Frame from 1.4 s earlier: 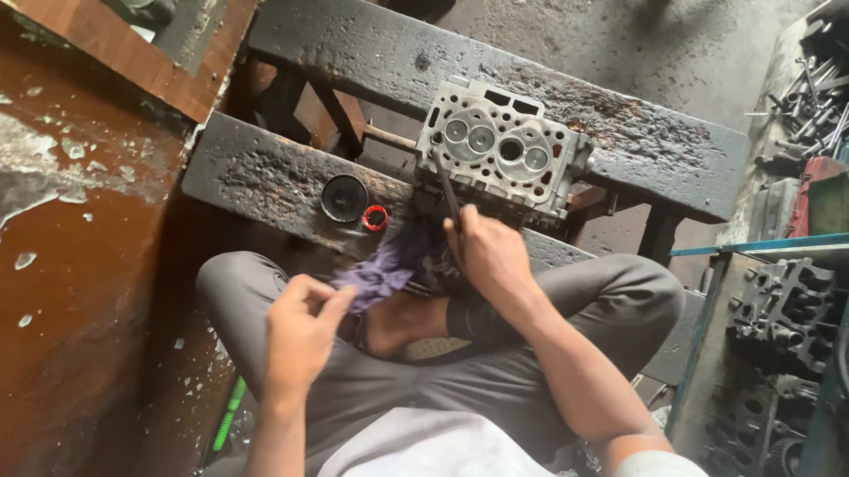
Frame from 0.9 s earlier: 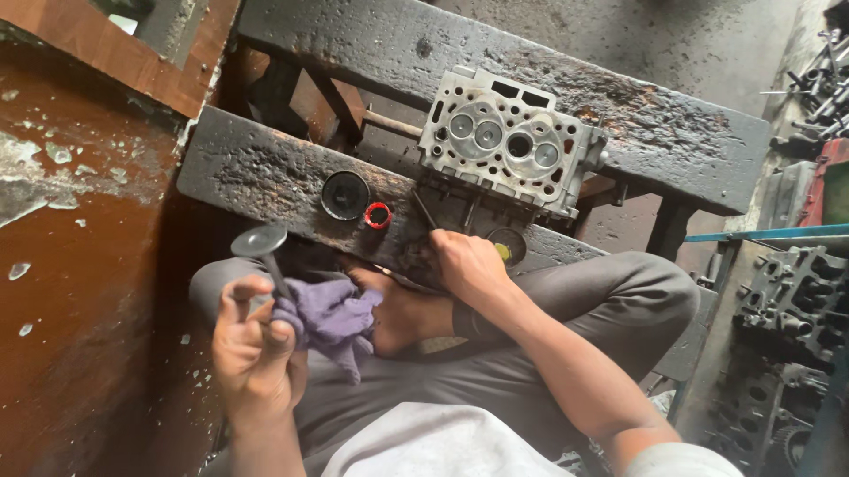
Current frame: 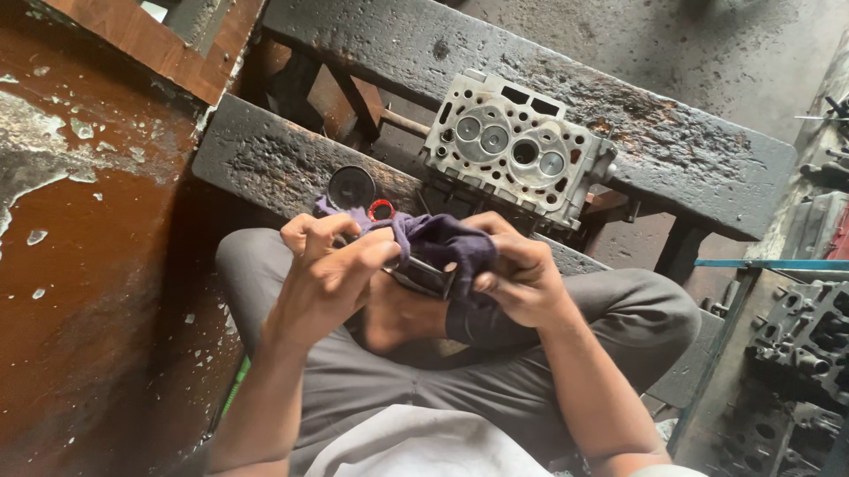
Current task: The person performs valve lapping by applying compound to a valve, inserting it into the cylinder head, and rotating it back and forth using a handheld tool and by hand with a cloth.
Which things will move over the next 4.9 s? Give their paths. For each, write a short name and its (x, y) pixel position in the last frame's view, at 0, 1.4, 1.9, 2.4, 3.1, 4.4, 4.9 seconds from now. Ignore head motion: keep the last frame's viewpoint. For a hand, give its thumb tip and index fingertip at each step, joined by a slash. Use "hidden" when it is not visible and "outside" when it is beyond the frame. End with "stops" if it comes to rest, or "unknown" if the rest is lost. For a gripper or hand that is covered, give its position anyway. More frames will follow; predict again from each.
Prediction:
metal engine valve: (419, 268) (403, 261) (389, 218) (393, 213) (429, 256) (438, 257) (441, 266)
purple cloth: (444, 252) (401, 289) (414, 272) (417, 270) (448, 310) (448, 322) (462, 323)
left hand: (375, 260)/(391, 245) (343, 245)/(343, 243) (413, 233)/(416, 252) (410, 216)/(408, 247) (403, 244)/(420, 236) (435, 250)/(413, 240) (413, 256)/(433, 238)
right hand: (478, 285)/(465, 255) (465, 291)/(451, 277) (442, 282)/(421, 269) (440, 278)/(425, 267) (456, 286)/(454, 264) (469, 286)/(465, 269) (474, 297)/(461, 260)

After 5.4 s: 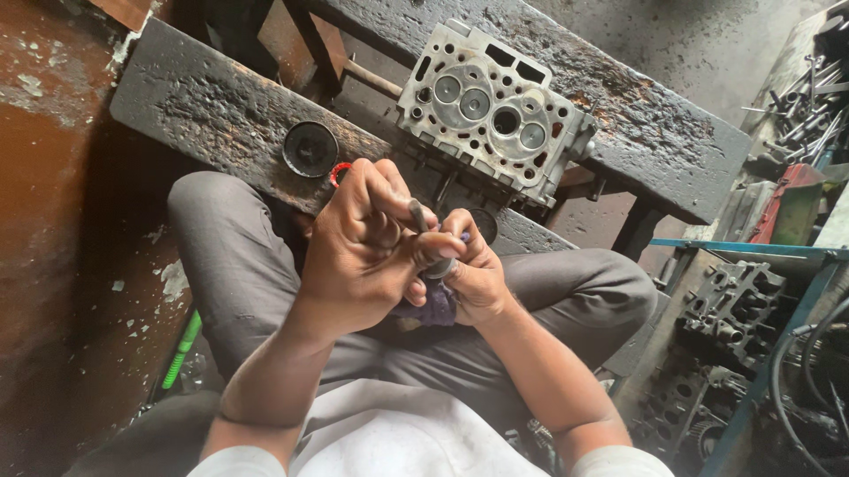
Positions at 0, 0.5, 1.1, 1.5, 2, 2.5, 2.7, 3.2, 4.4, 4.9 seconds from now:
metal engine valve: (427, 238) (417, 226) (379, 187) hidden hidden hidden hidden (384, 195) stops
purple cloth: (435, 297) (447, 279) (592, 212) (488, 218) (468, 236) (500, 152) (507, 137) (549, 186) (528, 169) (506, 158)
grey rag: hidden hidden (397, 233) (394, 228) (390, 221) (387, 215) (388, 222) (396, 225) (432, 269) (428, 250)
left hand: (444, 238)/(401, 220) (410, 214)/(415, 197) (386, 192)/(381, 177) (421, 229)/(405, 181) (421, 207)/(427, 188) (433, 251)/(423, 226) (422, 249)/(421, 224) (425, 248)/(431, 227) (458, 251)/(436, 258) (450, 236)/(441, 241)
right hand: (454, 266)/(451, 241) (467, 246)/(448, 193) (618, 221)/(593, 175) (503, 214)/(512, 203) (495, 267)/(481, 243) (505, 133)/(498, 116) (518, 154)/(520, 145) (531, 161)/(534, 161) (514, 142)/(520, 141) (510, 143)/(514, 140)

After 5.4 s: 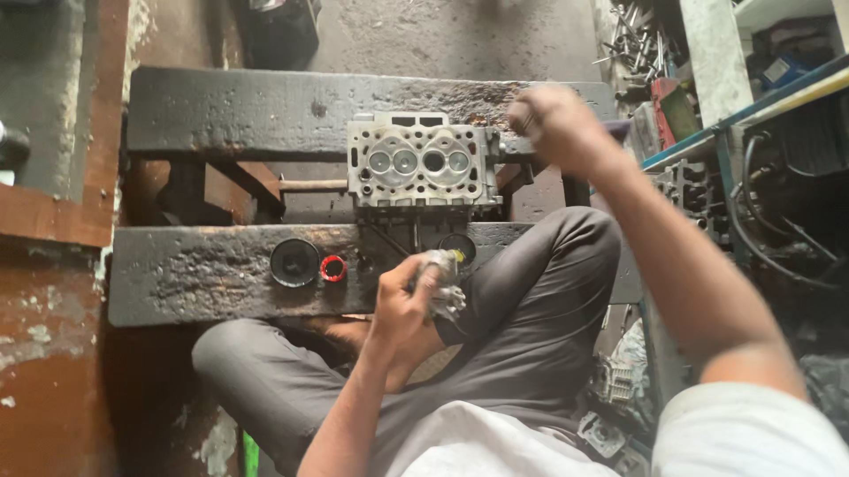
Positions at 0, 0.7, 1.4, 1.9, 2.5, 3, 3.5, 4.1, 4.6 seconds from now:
purple cloth: (610, 133) (549, 139) stops
grey rag: (442, 282) (463, 302) (399, 291) (440, 151) (443, 171) (450, 182) (459, 186) (422, 245) (440, 247)
left hand: (435, 268)/(438, 258) (408, 274)/(395, 246) (362, 273)/(338, 254) (404, 262)/(368, 241) (403, 260)/(372, 237) (400, 266)/(372, 244) (409, 266)/(382, 242) (425, 263)/(413, 219) (427, 266)/(426, 244)
right hand: (511, 126)/(516, 117) (474, 302)/(458, 283) (440, 309)/(424, 294) (442, 150)/(435, 146) (437, 165)/(442, 169) (454, 167)/(451, 175) (433, 161)/(431, 160) (441, 247)/(434, 249) (471, 238)/(484, 222)

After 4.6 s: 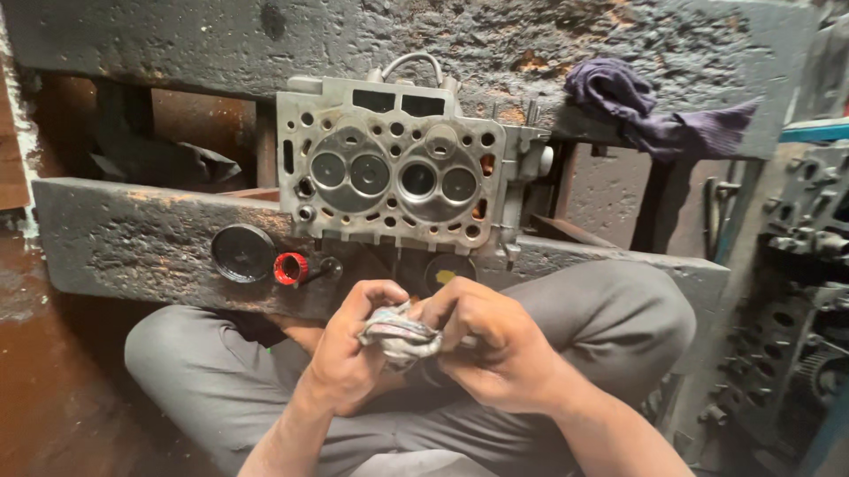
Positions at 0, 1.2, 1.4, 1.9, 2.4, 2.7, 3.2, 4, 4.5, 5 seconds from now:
grey rag: (401, 335) (335, 416) (348, 450) (382, 338) (431, 225) (438, 214) (417, 238) (464, 221) (412, 216) (353, 451)
left hand: (392, 329)/(399, 295) (334, 447)/(320, 406) (309, 431)/(324, 419) (388, 471)/outside (392, 436)/(390, 413) (401, 446)/(404, 422) (398, 425)/(398, 401) (404, 419)/(405, 387) (395, 434)/(399, 409) outside/(312, 422)
right hand: (437, 357)/(456, 350) (377, 438)/(357, 407) outside/(364, 449) (380, 351)/(376, 338) (450, 217)/(466, 205) (425, 213)/(451, 215) (398, 184)/(418, 214) (445, 209)/(468, 204) (397, 188)/(425, 212) (361, 456)/(354, 428)

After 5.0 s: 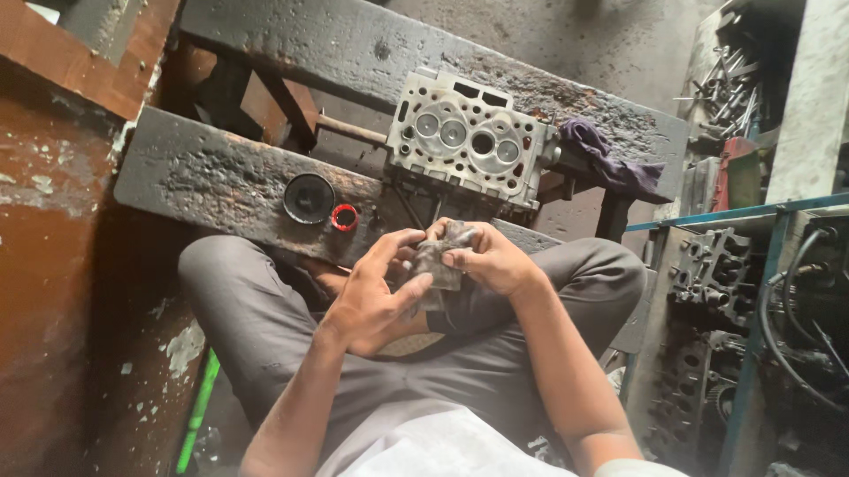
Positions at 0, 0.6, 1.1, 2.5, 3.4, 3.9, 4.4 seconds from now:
metal engine valve: (373, 215) (373, 215) (373, 215) (373, 215) (403, 250) (446, 215) (369, 244)
grey rag: (440, 257) (440, 275) (422, 273) (423, 330) (429, 296) (462, 276) (417, 288)
left hand: (421, 276)/(416, 232) (424, 280)/(416, 273) (428, 277)/(424, 263) (391, 241)/(369, 220) (388, 223)/(393, 218) (437, 316)/(441, 299) (408, 266)/(413, 263)
right hand: (448, 257)/(438, 249) (445, 253)/(438, 228) (457, 252)/(453, 226) (461, 348)/(458, 331) (441, 287)/(419, 264) (471, 276)/(465, 260) (429, 296)/(421, 287)

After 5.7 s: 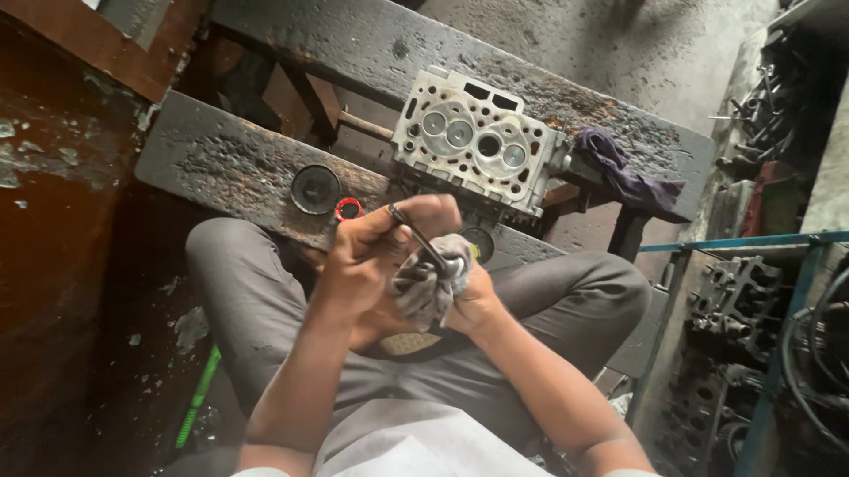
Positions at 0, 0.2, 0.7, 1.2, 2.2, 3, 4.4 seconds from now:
metal engine valve: (424, 244) (419, 234) (420, 244) (405, 227) (410, 243) (383, 248) (190, 195)
grey rag: (431, 280) (430, 279) (421, 285) (440, 265) (424, 284) (410, 274) (419, 258)
left hand: (412, 226)/(427, 213) (419, 227)/(425, 225) (421, 238)/(432, 223) (420, 222)/(404, 220) (412, 232)/(393, 226) (376, 228)/(361, 216) (183, 191)/(181, 186)
right hand: (445, 260)/(431, 247) (439, 252)/(429, 238) (451, 249)/(428, 234) (450, 270)/(464, 254) (422, 272)/(412, 237) (416, 278)/(409, 235) (306, 256)/(323, 206)

